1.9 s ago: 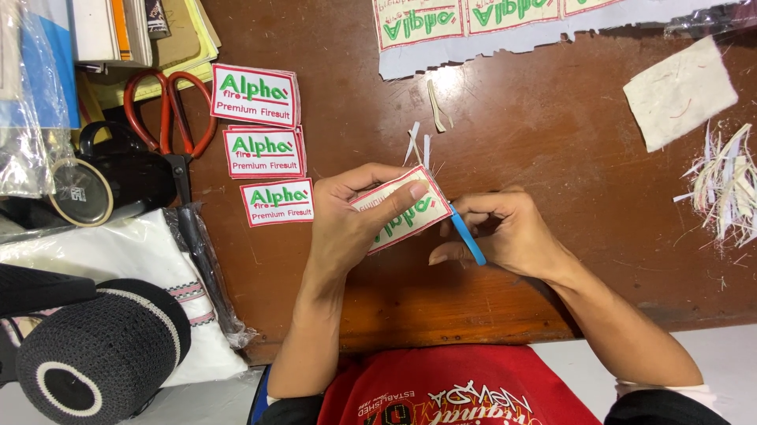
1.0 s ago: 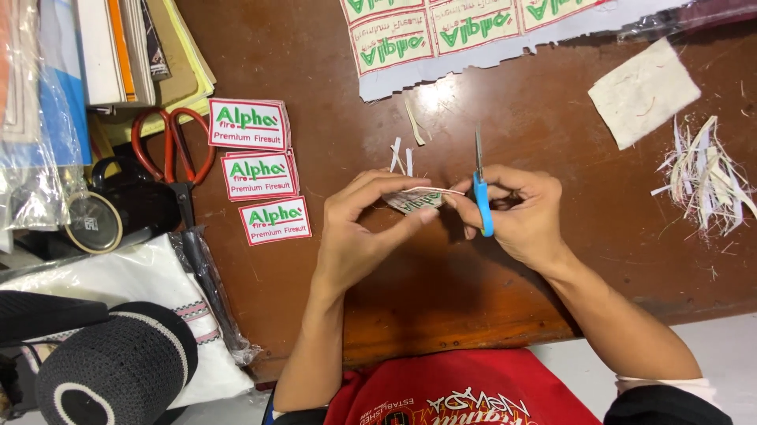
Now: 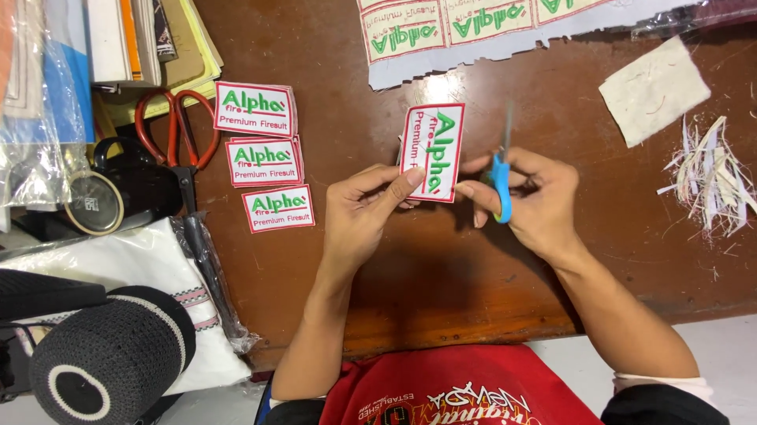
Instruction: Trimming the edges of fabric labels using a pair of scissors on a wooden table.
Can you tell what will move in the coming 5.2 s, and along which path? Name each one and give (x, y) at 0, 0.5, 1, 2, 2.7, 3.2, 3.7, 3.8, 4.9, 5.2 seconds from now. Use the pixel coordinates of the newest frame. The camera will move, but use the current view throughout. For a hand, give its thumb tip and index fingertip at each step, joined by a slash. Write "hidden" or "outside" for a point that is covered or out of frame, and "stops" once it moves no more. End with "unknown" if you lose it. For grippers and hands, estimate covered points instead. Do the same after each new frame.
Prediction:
embroidered Alpha fabric label: (432, 152) (463, 147) (467, 145) (401, 195) (435, 159) (377, 148) (354, 144) (354, 145) (358, 145) (362, 146)
small blue-handled scissors: (502, 171) (505, 163) (511, 161) (471, 195) (492, 182) (467, 200) (448, 214) (448, 215) (445, 210) (445, 208)
left hand: (421, 174)/(423, 175) (427, 186)/(428, 148) (377, 158)/(408, 195) (408, 175)/(399, 172) (426, 170)/(375, 112) (419, 181)/(405, 171) (399, 171)/(385, 162) (398, 172)/(386, 162) (404, 172)/(389, 161) (408, 175)/(392, 162)
right hand: (464, 186)/(467, 169) (462, 180)/(474, 181) (470, 181)/(481, 182) (445, 225)/(452, 213) (455, 206)/(459, 207) (441, 239)/(446, 214) (429, 256)/(430, 233) (430, 255)/(432, 233) (427, 252)/(432, 235) (426, 249)/(434, 236)

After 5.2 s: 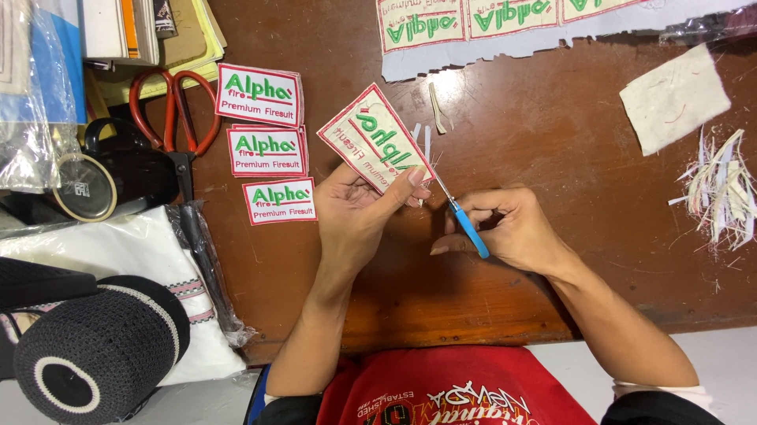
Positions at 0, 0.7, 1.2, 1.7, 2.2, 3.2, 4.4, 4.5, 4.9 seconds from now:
embroidered Alpha fabric label: (375, 143) (380, 143) (384, 145) (388, 147) (393, 147) (433, 198) (445, 199) (443, 198) (450, 201)
small blue-handled scissors: (457, 210) (459, 210) (459, 207) (460, 210) (464, 203) (524, 173) (513, 175) (526, 166) (519, 173)
left hand: (422, 175)/(405, 161) (425, 175)/(409, 162) (429, 178)/(412, 163) (433, 179)/(416, 166) (435, 183)/(419, 170) (445, 189)/(448, 181) (460, 197)/(447, 211) (457, 196)/(447, 206) (465, 195)/(444, 220)
right hand: (435, 252)/(444, 239) (434, 251)/(445, 237) (437, 246)/(448, 233) (436, 253)/(444, 232) (437, 237)/(449, 227) (480, 188)/(482, 173) (470, 195)/(474, 186) (482, 182)/(485, 175) (475, 192)/(479, 183)

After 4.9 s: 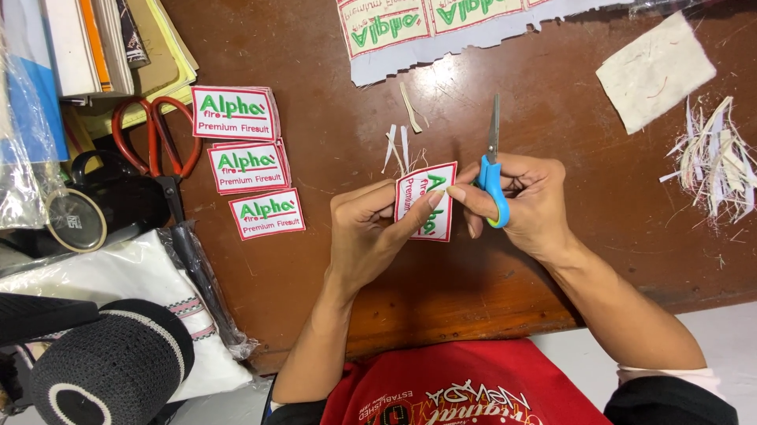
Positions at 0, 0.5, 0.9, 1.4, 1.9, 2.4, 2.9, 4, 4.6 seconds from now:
embroidered Alpha fabric label: (425, 202) (420, 203) (422, 204) (417, 199) (414, 198) (417, 198) (415, 194) (416, 192) (407, 185)
left hand: (436, 194)/(418, 222) (433, 198)/(424, 213) (431, 201)/(419, 214) (426, 194)/(419, 208) (424, 193)/(418, 202) (427, 195)/(418, 205) (426, 191)/(408, 215) (429, 185)/(405, 216) (419, 184)/(416, 188)
right hand: (450, 190)/(454, 180) (448, 187)/(452, 175) (448, 189)/(452, 177) (454, 188)/(456, 179) (447, 195)/(449, 186) (446, 200)/(448, 189) (448, 196)/(448, 186) (446, 193)/(444, 180) (462, 179)/(458, 158)

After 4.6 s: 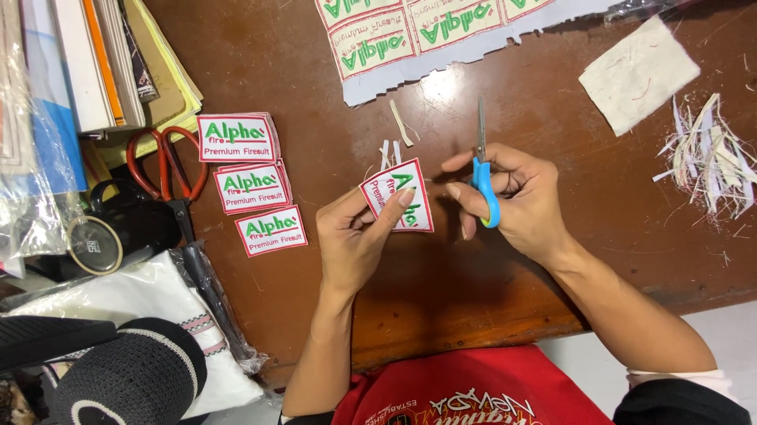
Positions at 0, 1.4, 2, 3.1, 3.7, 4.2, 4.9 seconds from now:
embroidered Alpha fabric label: (397, 197) (345, 181) (351, 180) (348, 177) (349, 177) (361, 180) (362, 180)
small blue-handled scissors: (483, 168) (430, 227) (430, 222) (430, 221) (430, 219) (434, 221) (434, 224)
left hand: (409, 196)/(406, 200) (382, 192)/(372, 190) (381, 188)/(371, 185) (381, 187)/(371, 186) (382, 188)/(372, 186) (398, 196)/(384, 188) (394, 194)/(383, 185)
right hand: (450, 189)/(446, 169) (414, 270)/(413, 248) (418, 266)/(421, 250) stops

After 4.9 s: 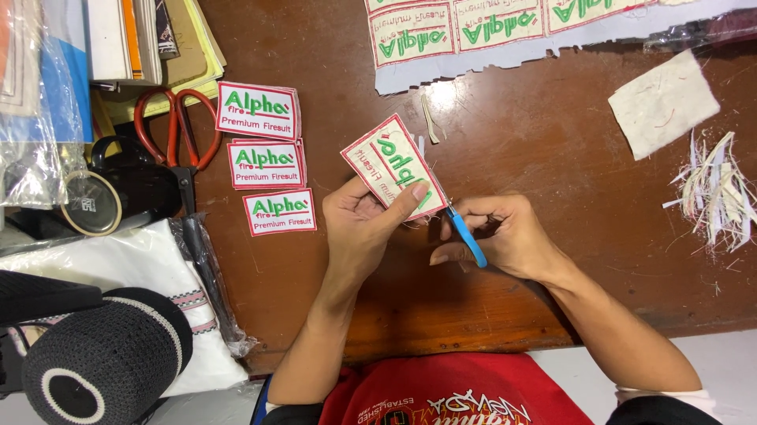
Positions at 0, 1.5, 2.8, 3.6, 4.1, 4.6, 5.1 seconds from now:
embroidered Alpha fabric label: (394, 170) (447, 215) (412, 245) (442, 197) (431, 208) (420, 215) (416, 272)
small blue-handled scissors: (458, 223) (514, 170) (467, 213) (516, 182) (507, 189) (495, 206) (452, 234)
left hand: (426, 188)/(413, 178) (466, 240)/(461, 203) (409, 238)/(407, 205) (346, 194)/(359, 177) (367, 205)/(372, 199) (378, 223)/(370, 205) (410, 246)/(412, 229)
right hand: (434, 264)/(442, 243) (477, 190)/(483, 182) (431, 232)/(439, 231) (473, 198)/(486, 201) (467, 206)/(480, 208) (455, 226)/(463, 224) (415, 249)/(425, 243)

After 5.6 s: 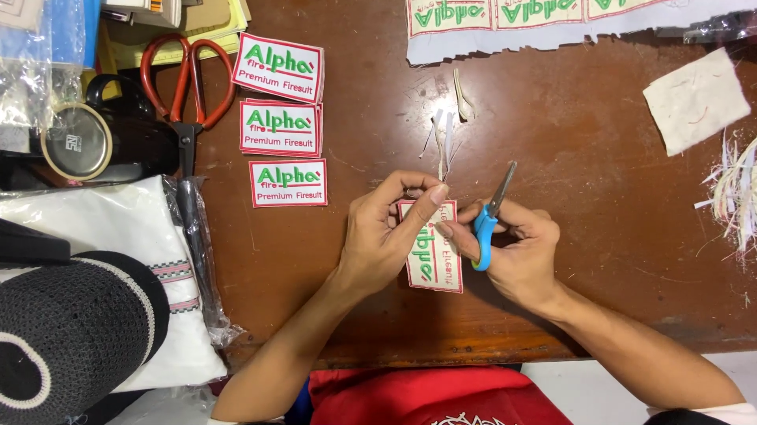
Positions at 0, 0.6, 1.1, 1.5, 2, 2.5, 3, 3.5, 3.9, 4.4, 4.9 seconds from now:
embroidered Alpha fabric label: (431, 246) (407, 221) (386, 232) stops
small blue-handled scissors: (490, 216) (488, 210) (477, 236) stops
left hand: (440, 200)/(443, 194) (424, 199)/(425, 196) (411, 218)/(418, 209) (413, 220)/(418, 214) (415, 221)/(423, 217) (411, 216)/(419, 212) (417, 220)/(418, 217) (414, 216)/(414, 217) (415, 218)/(418, 215) stops
right hand: (442, 227)/(457, 221) (444, 249)/(458, 231) (469, 289)/(496, 257) (469, 288)/(494, 262) (470, 287)/(487, 266) (471, 287)/(494, 259) (468, 282)/(496, 264) (468, 288)/(499, 259) (467, 292)/(492, 264) (468, 287)/(496, 264) (466, 279)/(497, 262)

